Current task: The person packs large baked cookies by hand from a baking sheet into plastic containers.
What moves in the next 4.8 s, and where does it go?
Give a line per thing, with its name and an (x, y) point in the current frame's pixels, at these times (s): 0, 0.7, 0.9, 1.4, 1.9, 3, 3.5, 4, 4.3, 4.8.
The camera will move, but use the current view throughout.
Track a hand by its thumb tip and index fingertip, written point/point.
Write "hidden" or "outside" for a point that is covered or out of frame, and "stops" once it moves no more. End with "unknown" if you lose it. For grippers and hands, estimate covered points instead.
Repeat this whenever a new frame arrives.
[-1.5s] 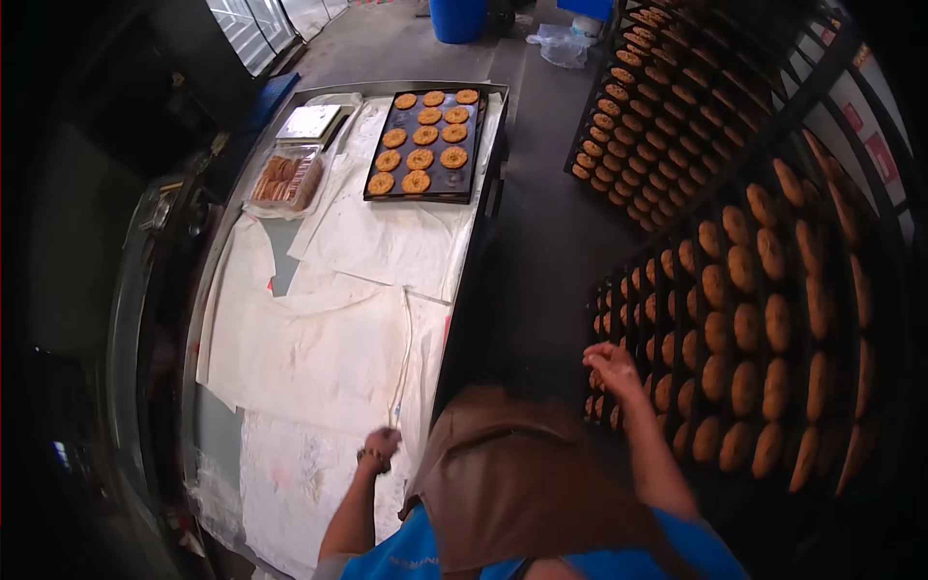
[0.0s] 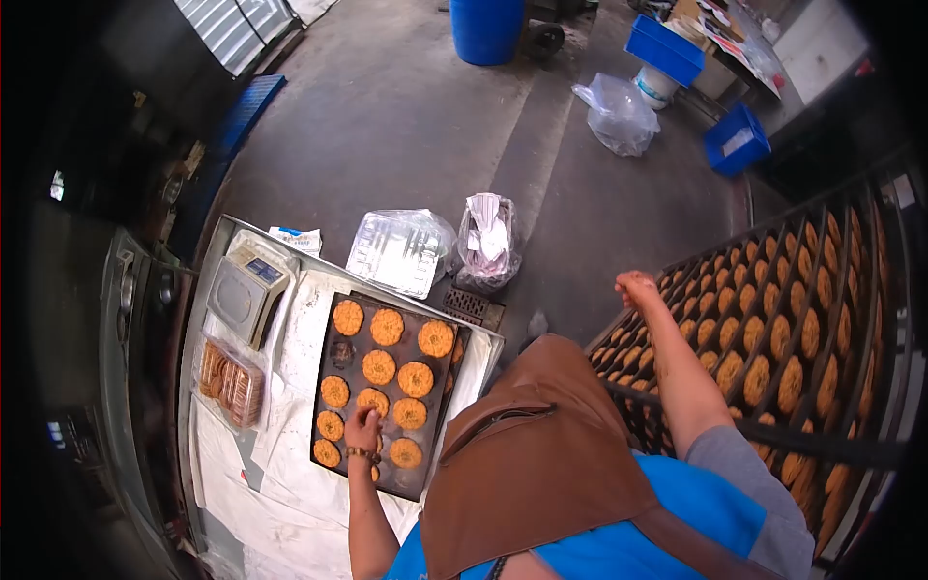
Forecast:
clear plastic clamshell container: hidden hidden (621, 106) (621, 106) (621, 106) (619, 103) (619, 96) (619, 78) (600, 38) outside
left hand: (373, 410)/(375, 407) (426, 268)/(419, 270) (477, 146)/(477, 148) (499, 101)/(494, 101) (474, 71)/(471, 72) (491, 54)/(491, 57) (492, 49)/(492, 53) (502, 40)/(501, 44) (499, 47)/(498, 53) (448, 5)/(442, 12)
right hand: (618, 277)/(617, 280) (647, 240)/(645, 243) (676, 215)/(674, 221) (664, 146)/(663, 148) (609, 86)/(609, 92) (598, 84)/(603, 87) (607, 78)/(612, 79) (623, 56)/(625, 57) (593, 22)/(596, 23) outside

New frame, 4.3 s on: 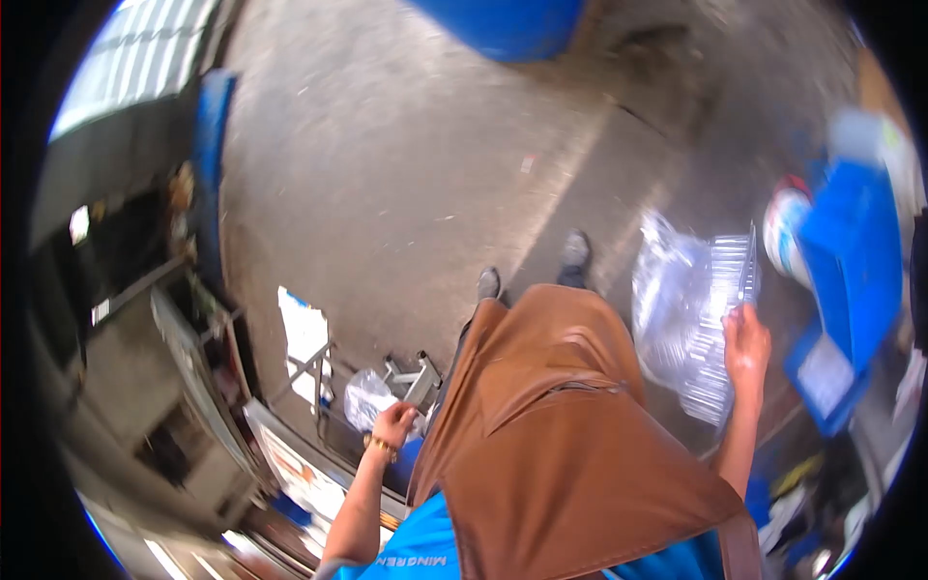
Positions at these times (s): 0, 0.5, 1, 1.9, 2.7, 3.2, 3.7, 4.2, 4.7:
clear plastic clamshell container: (721, 322) (262, 260) (242, 369) (269, 455) (282, 462) stops
stack of large golden cookies: hidden hidden hidden hidden hidden (350, 493) (377, 500) (376, 507) (374, 508)
left hand: (413, 410)/(414, 409) (270, 347)/(276, 332) (268, 397)/(279, 392) (277, 488)/(286, 492) (332, 497)/(337, 501) (347, 491)/(355, 499) (373, 502)/(386, 508) (374, 508)/(383, 517) (370, 509)/(380, 514)
right hand: (729, 317)/(737, 318) (296, 322)/(287, 321) (249, 400)/(250, 404) (232, 436)/(231, 433) (241, 437)/(240, 432) (228, 443)/(227, 440) stops

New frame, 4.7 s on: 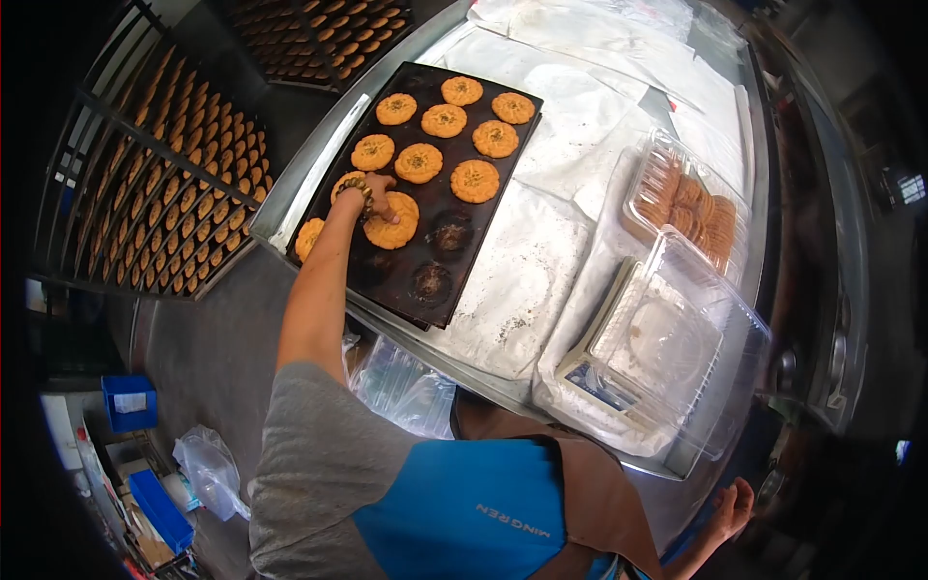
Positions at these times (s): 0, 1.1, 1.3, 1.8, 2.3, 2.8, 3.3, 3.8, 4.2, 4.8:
stack of large golden cookies: (392, 220) (484, 166) (501, 142) (499, 150) (524, 111) (523, 114) (424, 171) (433, 188) (445, 201) (684, 373)
left hand: (392, 224)/(389, 184) (484, 165)/(477, 142) (503, 137)/(483, 114) (501, 148)/(480, 126) (529, 102)/(490, 92) (531, 110)/(494, 100) (426, 160)/(416, 137) (435, 188)/(420, 140) (454, 207)/(432, 155) (658, 394)/(704, 341)
right hand: (734, 488)/(740, 481) (717, 491)/(721, 487) (718, 484)/(722, 479) (720, 469)/(723, 463) (724, 455)/(729, 449) (732, 440)/(739, 433) (734, 443)/(740, 432) (722, 463)/(730, 454) (734, 443)/(741, 432) (669, 408)/(718, 343)

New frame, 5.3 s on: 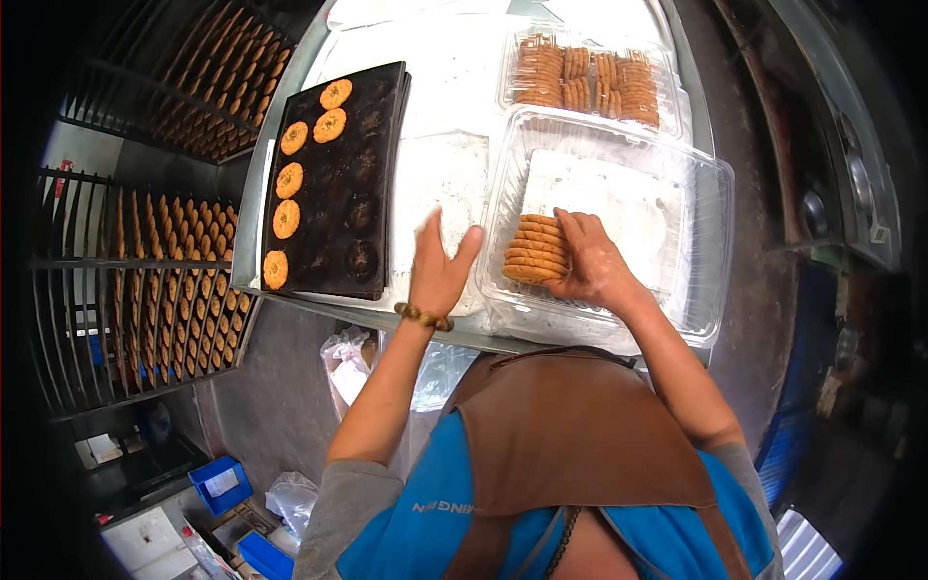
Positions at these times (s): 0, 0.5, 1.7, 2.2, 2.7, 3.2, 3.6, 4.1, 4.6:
clear plastic clamshell container: (609, 225) (614, 196) (628, 191) (629, 194) (624, 196) (633, 205) (625, 202) (620, 202) (630, 208)
stack of large golden cookies: (536, 249) (539, 232) (542, 221) (539, 217) (538, 217) (552, 212) (539, 211) (538, 213) (553, 222)
stack of large golden cookies: hidden hidden (272, 263) (282, 216) (300, 210) (301, 178) (303, 177) (300, 137) (298, 130)
left hand: (496, 243)/(446, 198) (496, 225)/(524, 235) (288, 258)/(258, 266) (293, 217)/(260, 225) (300, 206)/(282, 214) (301, 176)/(277, 177) (300, 172)/(286, 186) (297, 129)/(285, 143) (296, 124)/(295, 130)
right hand: (555, 282)/(561, 208) (556, 254)/(561, 199) (547, 224)/(569, 198) (542, 226)/(567, 198) (540, 227)/(566, 199) (551, 236)/(570, 202) (533, 223)/(553, 190) (529, 235)/(552, 199) (553, 243)/(566, 203)

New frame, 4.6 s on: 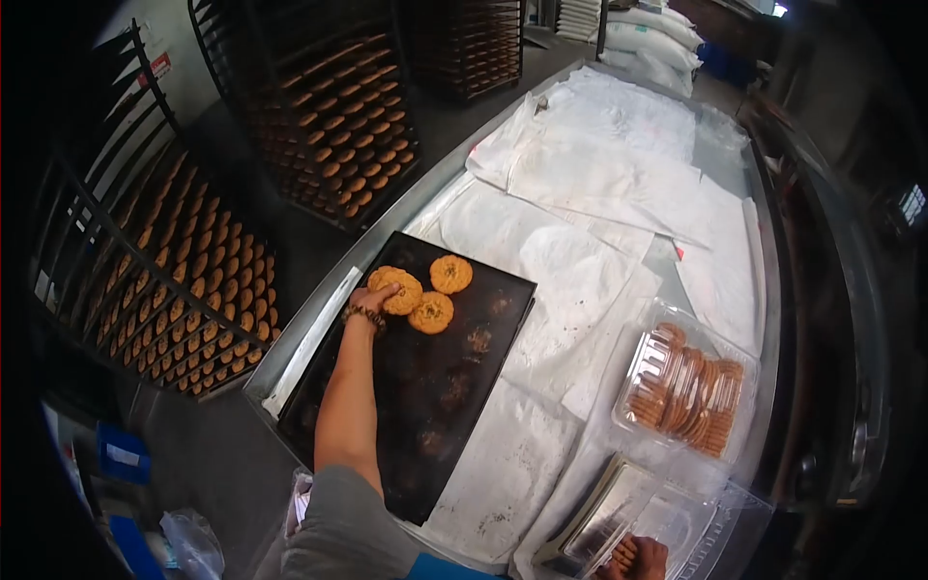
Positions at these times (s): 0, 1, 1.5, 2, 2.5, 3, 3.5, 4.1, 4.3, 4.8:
stack of large golden cookies: (622, 554) (622, 556) (630, 545) (630, 548) (633, 574) outside outside (633, 578) (633, 572) outside
stack of large golden cookies: (394, 290) (456, 288) (466, 284) (498, 333) (700, 537) (665, 532) (651, 537) (640, 527) (638, 521) (635, 528)
left hand: (397, 287)/(390, 285) (463, 290)/(431, 263) (480, 283)/(456, 276) (500, 338)/(482, 300) (679, 559)/(736, 518) (653, 558)/(692, 516) (656, 569)/(680, 514) (636, 511)/(622, 481) (627, 507)/(619, 479) (626, 500)/(607, 475)
right hand: (611, 564)/(638, 540) (613, 562)/(637, 542) (611, 566)/(636, 542) (613, 565)/(645, 537) (663, 553)/(676, 520) (668, 552)/(682, 516) (689, 517)/(668, 512) (680, 512)/(656, 511) (662, 507)/(659, 498) (644, 518)/(640, 508)

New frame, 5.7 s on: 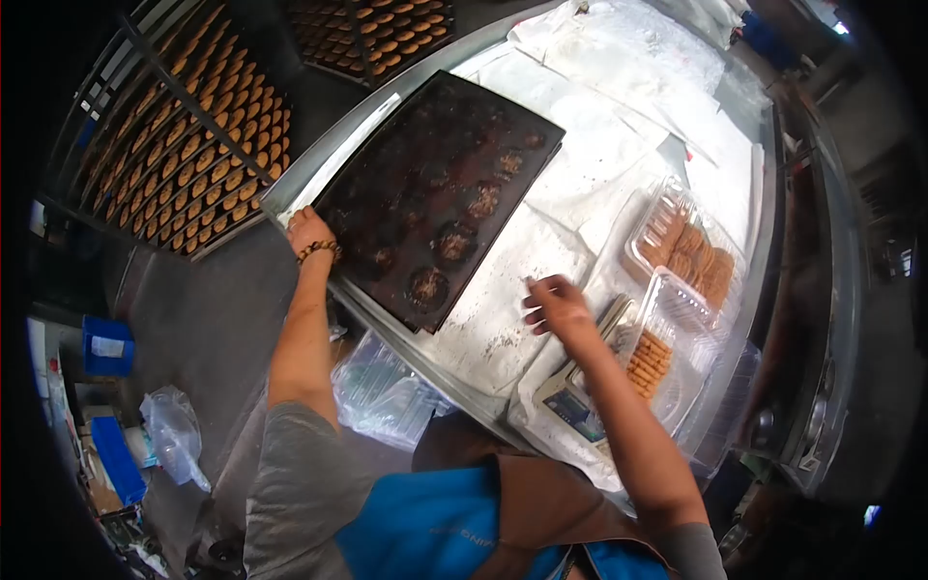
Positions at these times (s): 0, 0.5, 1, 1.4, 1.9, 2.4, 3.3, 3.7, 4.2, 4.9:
black baking sheet: (435, 196) (435, 197) (450, 198) (571, 148) (773, 354) (736, 550) (625, 439) (597, 429) hidden hidden
left hand: (317, 223)/(311, 213) (298, 217)/(297, 215) (311, 211)/(305, 225) (444, 134)/(432, 152) (788, 265)/(770, 265) (816, 527)/(812, 532) (727, 499)/(737, 496) (678, 487)/(685, 485) (572, 433)/(589, 431) (350, 245)/(328, 204)
right hand: (528, 281)/(533, 293) (463, 272)/(466, 293) (518, 266)/(517, 287) (661, 194)/(657, 211) (808, 472)/(796, 466) outside/(680, 578) (600, 485)/(599, 490) (580, 474)/(575, 474) (600, 485)/(587, 487) (607, 527)/(601, 528)

